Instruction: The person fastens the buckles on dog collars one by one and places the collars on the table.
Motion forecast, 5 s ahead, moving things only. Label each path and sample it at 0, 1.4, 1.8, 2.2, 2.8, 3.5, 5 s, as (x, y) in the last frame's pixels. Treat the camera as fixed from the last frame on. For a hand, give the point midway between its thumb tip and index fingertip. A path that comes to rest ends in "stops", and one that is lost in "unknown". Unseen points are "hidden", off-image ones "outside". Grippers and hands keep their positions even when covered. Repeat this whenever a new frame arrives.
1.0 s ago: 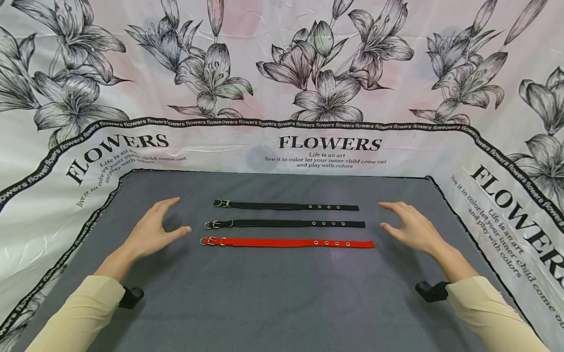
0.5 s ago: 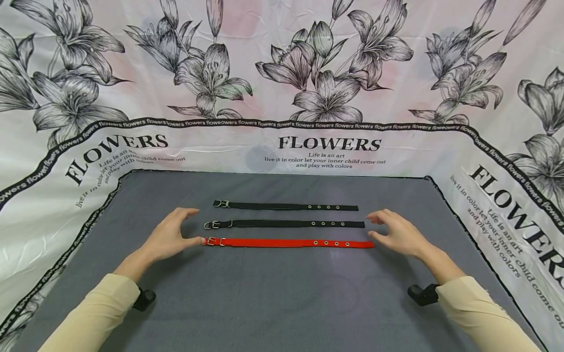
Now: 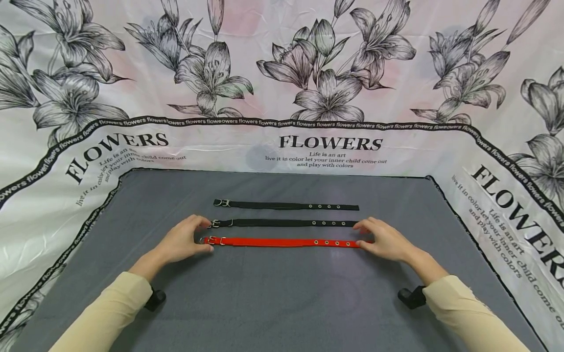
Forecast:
red dog collar: (286, 242) (286, 244) (286, 243) (285, 237) (283, 227) (283, 221) (286, 242)
left hand: (218, 236) (222, 246) (221, 245) (217, 240) (212, 230) (213, 213) (252, 200)
right hand: (359, 237) (354, 245) (353, 241) (354, 234) (357, 227) (355, 214) (327, 200)

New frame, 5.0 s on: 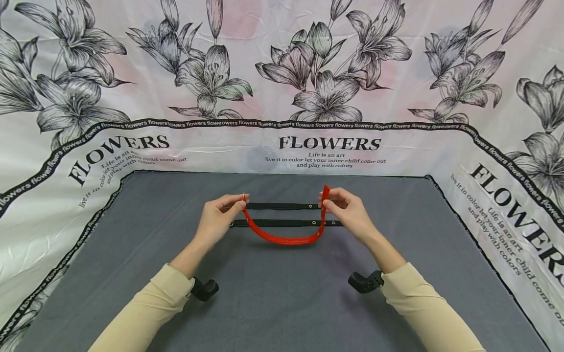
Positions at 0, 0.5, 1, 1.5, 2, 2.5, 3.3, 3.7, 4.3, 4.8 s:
left hand: (252, 200) (261, 196) (273, 201) (282, 205) (285, 209) (287, 211) (285, 212) (286, 211) (286, 211) (282, 207)
right hand: (326, 199) (316, 197) (307, 203) (296, 212) (295, 213) stops

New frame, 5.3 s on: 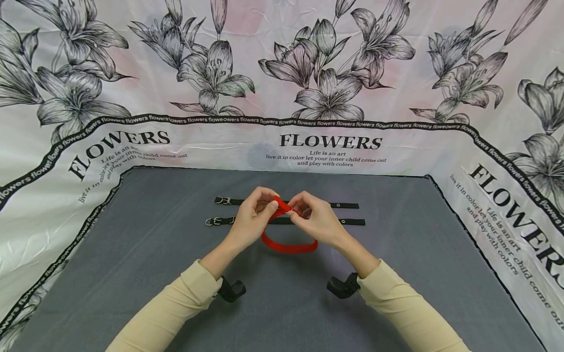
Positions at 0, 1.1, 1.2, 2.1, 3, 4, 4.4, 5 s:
red dog collar: (289, 248) (286, 255) (286, 253) (280, 246) stops
left hand: (283, 200) (284, 202) (282, 202) (282, 205) (283, 205) (284, 204) (279, 198) (271, 191)
right hand: (294, 210) (290, 209) (291, 207) (291, 199) (288, 209) stops

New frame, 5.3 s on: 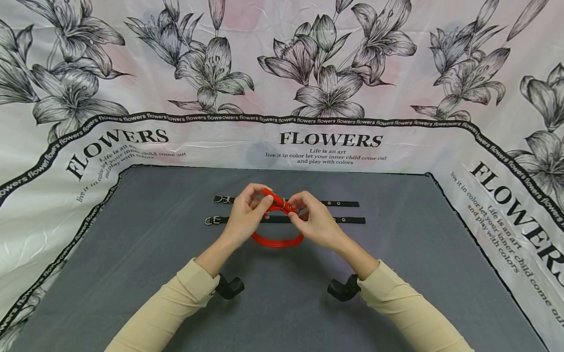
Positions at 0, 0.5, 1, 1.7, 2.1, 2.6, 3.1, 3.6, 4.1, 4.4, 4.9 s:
left hand: (276, 194) (276, 192) (274, 191) (277, 193) (281, 200) (287, 207) (289, 208) (289, 209) (285, 207) (282, 204) (281, 203)
right hand: (293, 209) (293, 209) (293, 208) (288, 206) (289, 205) (293, 203) (292, 204) (291, 207) (297, 201) (299, 199) (293, 206)

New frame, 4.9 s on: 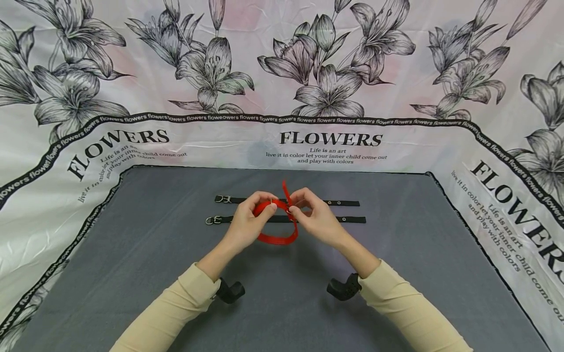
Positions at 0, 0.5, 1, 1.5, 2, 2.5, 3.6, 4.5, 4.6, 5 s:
right hand: (293, 205) (293, 206) (297, 193) (294, 198) (295, 207) (292, 212) (292, 212) (289, 212) (288, 213) (290, 219)

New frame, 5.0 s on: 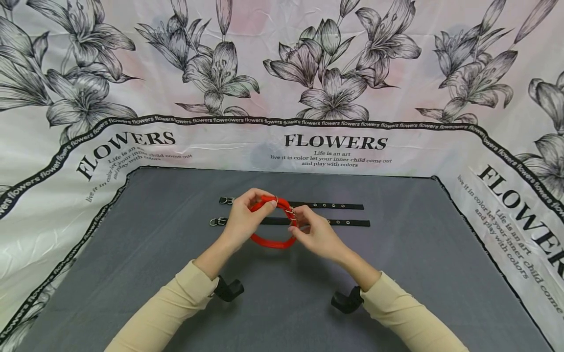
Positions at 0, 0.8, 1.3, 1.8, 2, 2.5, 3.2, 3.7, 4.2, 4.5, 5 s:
red dog collar: (273, 244) (271, 251) (260, 257) (244, 264) (238, 263) (224, 265) (209, 268) stops
left hand: (279, 200) (264, 214) (250, 223) (234, 227) (228, 227) (213, 230) (200, 233) (198, 236) (196, 234) (194, 225) (207, 214)
right hand: (294, 221) (295, 220) (286, 224) (270, 229) (264, 230) (249, 231) (234, 235) (231, 236) (232, 231) (238, 225) (257, 215)

